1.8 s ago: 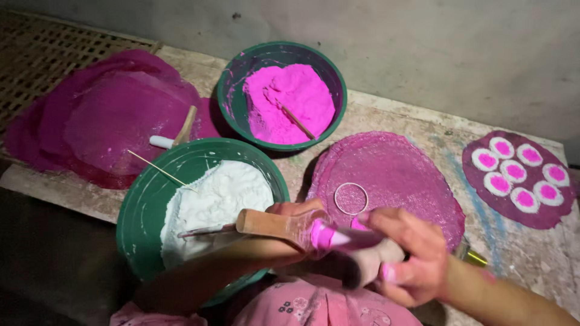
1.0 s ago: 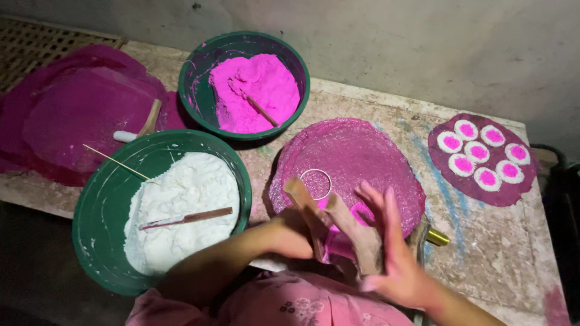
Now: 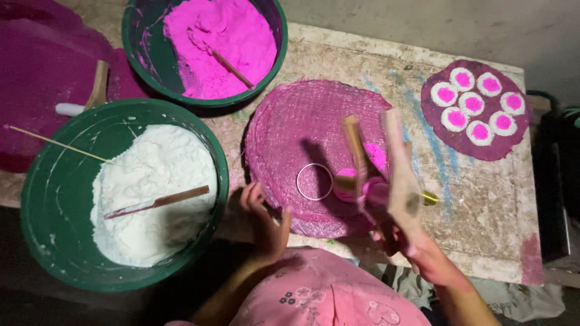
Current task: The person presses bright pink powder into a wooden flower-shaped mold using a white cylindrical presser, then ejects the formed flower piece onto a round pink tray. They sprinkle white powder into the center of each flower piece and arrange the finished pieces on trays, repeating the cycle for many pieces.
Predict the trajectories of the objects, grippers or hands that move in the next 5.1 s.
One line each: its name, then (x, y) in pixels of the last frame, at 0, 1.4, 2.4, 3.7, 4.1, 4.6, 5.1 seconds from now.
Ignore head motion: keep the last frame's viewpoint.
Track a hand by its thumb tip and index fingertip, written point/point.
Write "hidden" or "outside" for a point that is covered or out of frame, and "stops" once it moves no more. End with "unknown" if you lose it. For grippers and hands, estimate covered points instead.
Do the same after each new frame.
wooden mold with brass barrel: (362, 186) (327, 176) (405, 166) (430, 191) (418, 187) (417, 190) (325, 195)
wooden presser with white plunger: (405, 195) (352, 170) (442, 172) (467, 208) (451, 203) (448, 209) (353, 185)
thin white ring: (314, 181) (314, 181) (323, 177) (298, 152) (296, 160) (308, 175) (307, 178)
round pink mesh tray: (322, 158) (328, 151) (328, 151) (328, 151) (333, 158) (331, 150) (331, 150)
left hand: (287, 205)/(260, 179) (282, 117)/(294, 121) (322, 177)/(319, 163) (301, 177)/(277, 132) (269, 182)/(259, 154) (309, 197)/(302, 153) (270, 128)/(313, 114)
right hand: (413, 247)/(383, 218) (370, 186)/(367, 199) (461, 196)/(425, 203) (469, 247)/(415, 221) (457, 239)/(405, 217) (455, 242)/(403, 217) (378, 201)/(361, 222)

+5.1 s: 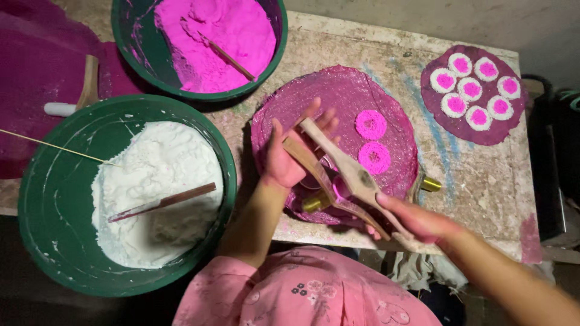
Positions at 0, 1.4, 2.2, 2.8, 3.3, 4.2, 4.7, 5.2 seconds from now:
wooden mold with brass barrel: (330, 190) (311, 171) (418, 158) (286, 262) (163, 213) (89, 78) (51, 155) (96, 59)
wooden presser with white plunger: (357, 178) (328, 160) (444, 159) (318, 258) (242, 218) (86, 2) (51, 80) outside
thin white ring: (310, 174) (310, 174) (313, 157) (297, 129) stops
pink-stained wooden spatula: (227, 57) (227, 57) (227, 57) (227, 57) (227, 57) (210, 53) (245, 69) (177, 40)
left hand: (271, 124)/(314, 108) (254, 121)/(269, 132) (315, 178)/(304, 129) (295, 284)/(311, 280) (159, 218)/(175, 200) (128, 72)/(135, 72) (99, 153)/(99, 144) (120, 33)/(123, 39)
right hand: (383, 194)/(365, 214) (344, 169)/(354, 178) (459, 193)/(416, 194) (341, 248)/(342, 212) (311, 231)/(330, 205) (193, 58)/(205, 45) (258, 79)/(259, 81) (165, 36)/(179, 41)

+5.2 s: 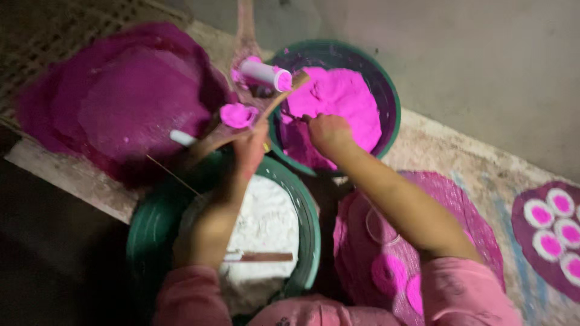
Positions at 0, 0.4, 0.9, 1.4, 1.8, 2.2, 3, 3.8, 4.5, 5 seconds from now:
wooden mold with brass barrel: (240, 123) (255, 118) (274, 128) (292, 159) (282, 129) (295, 118) (280, 147) (272, 142) (270, 121) (328, 198)
wooden presser with white plunger: (248, 69) (263, 73) (296, 81) (325, 130) (304, 84) (308, 67) (317, 118) (295, 95) (282, 72) (391, 150)
pink-stained wooden spatula: (304, 119) (328, 131) (361, 147) (336, 153) (315, 159) (330, 143) (341, 156) (322, 135) (315, 158) (321, 138)
left hand: (267, 109)/(267, 113) (281, 106)/(281, 111) (299, 122)/(288, 95) (308, 159)/(303, 146) (300, 128)/(291, 95) (310, 121)/(281, 74) (305, 159)/(303, 134) (296, 143)/(283, 122) (285, 114)/(270, 85) (329, 224)/(355, 209)
right hand: (298, 116)/(304, 119) (300, 138)/(300, 133) (385, 157)/(364, 150) (329, 175)/(315, 160) (326, 175)/(323, 154) (339, 158)/(336, 139) (366, 167)/(359, 153) (348, 158)/(340, 139) (321, 174)/(313, 153) (417, 155)/(367, 102)

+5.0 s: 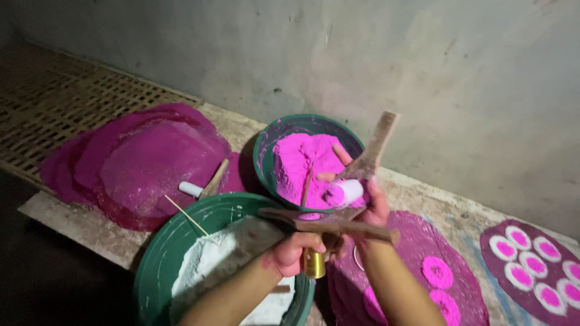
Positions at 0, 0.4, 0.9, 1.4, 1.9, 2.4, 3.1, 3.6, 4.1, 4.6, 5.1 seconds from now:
wooden mold with brass barrel: (317, 224) (314, 285) (393, 293) outside (491, 325) outside outside (388, 309) (395, 306) (380, 303) (454, 286)
wooden presser with white plunger: (359, 177) outside (464, 318) outside outside outside (450, 313) (403, 294) (416, 297) (397, 296) (490, 287)
thin white ring: (366, 255) (366, 255) (366, 255) (366, 255) (380, 304) (384, 314) stops
round pink mesh tray: (408, 273) (408, 273) (408, 273) (393, 284) (402, 294) stops
left hand: (320, 245)/(340, 232) (339, 306)/(333, 279) (404, 316)/(408, 288) (334, 262)/(316, 228) outside/(368, 277) outside/(380, 283) (367, 264)/(377, 250) (334, 244)/(342, 242) (347, 244)/(359, 244) (339, 240)/(345, 242) (393, 298)/(390, 262)
right hand: (375, 175)/(339, 146) outside outside/(415, 323) outside outside outside outside (434, 317)/outside (438, 319)/outside (418, 320)/outside outside

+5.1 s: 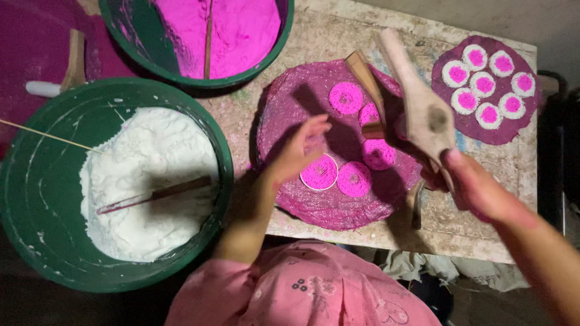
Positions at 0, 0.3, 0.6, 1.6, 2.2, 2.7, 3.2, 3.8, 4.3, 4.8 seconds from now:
wooden mold with brass barrel: (391, 127) (430, 151) (466, 173) (367, 148) (350, 131) (337, 128) (404, 110) (450, 152) (461, 163) (459, 167)
wooden presser with white plunger: (429, 120) (474, 164) (508, 192) (390, 130) (370, 121) (352, 119) (430, 103) (475, 160) (483, 173) (480, 177)
thin white ring: (319, 171) (321, 171) (335, 145) (347, 142) (347, 142) (347, 142) (347, 142) (344, 139) (341, 139) (336, 128)
left hand: (328, 154)/(325, 116) (317, 191)/(320, 139) (327, 166)/(325, 114) (308, 73)/(333, 80) (301, 78)/(314, 87) (285, 70)/(298, 81) (343, 103)/(345, 104) (329, 154)/(327, 148) (327, 142)/(338, 124) (327, 156)/(332, 98)
right hand: (454, 153)/(425, 159) (494, 201)/(428, 176) (518, 229)/(461, 190) (409, 149)/(402, 182) (391, 132)/(393, 148) (371, 133)/(370, 144) (450, 126)/(443, 150) (484, 190)/(433, 180) (490, 206)/(439, 191) (484, 208)/(436, 195)

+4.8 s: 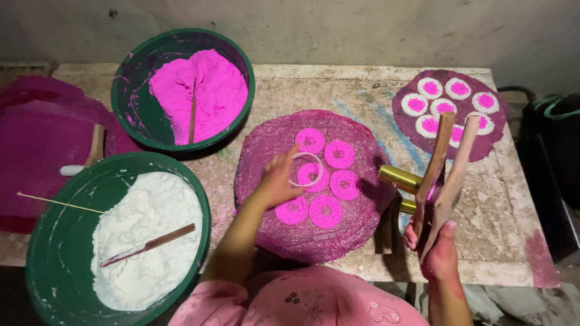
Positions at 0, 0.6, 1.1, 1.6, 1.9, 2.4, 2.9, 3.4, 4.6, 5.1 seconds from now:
wooden mold with brass barrel: (426, 188) (257, 268) (200, 271) (129, 191) (92, 120) (107, 110) (114, 107) (152, 128) (124, 109) (67, 88)
wooden presser with white plunger: (448, 195) (282, 278) (253, 284) (133, 126) (71, 57) (96, 62) (107, 62) (177, 83) (109, 55) (41, 36)
thin white ring: (305, 169) (265, 177) stops
pink-stained wooden spatula: (192, 116) (192, 116) (192, 116) (184, 103) (180, 96) (194, 102) (222, 128) hidden (198, 115) (192, 95)
left hand: (303, 195)/(297, 144) (276, 276)/(288, 265) (171, 265)/(194, 244) (149, 200)/(162, 201) (112, 103)/(120, 104) (120, 85)/(117, 76) (130, 86)/(124, 78) (185, 117)/(175, 100) (145, 98)/(123, 75) (91, 70)/(99, 79)
right hand: (457, 225)/(414, 219) (300, 293)/(314, 251) (261, 297)/(284, 281) (132, 86)/(91, 55) (151, 105)/(168, 101) (194, 102)/(200, 102) (228, 131)/(201, 124) (212, 128)/(215, 128) (199, 128)/(189, 114) (179, 100)/(171, 88)

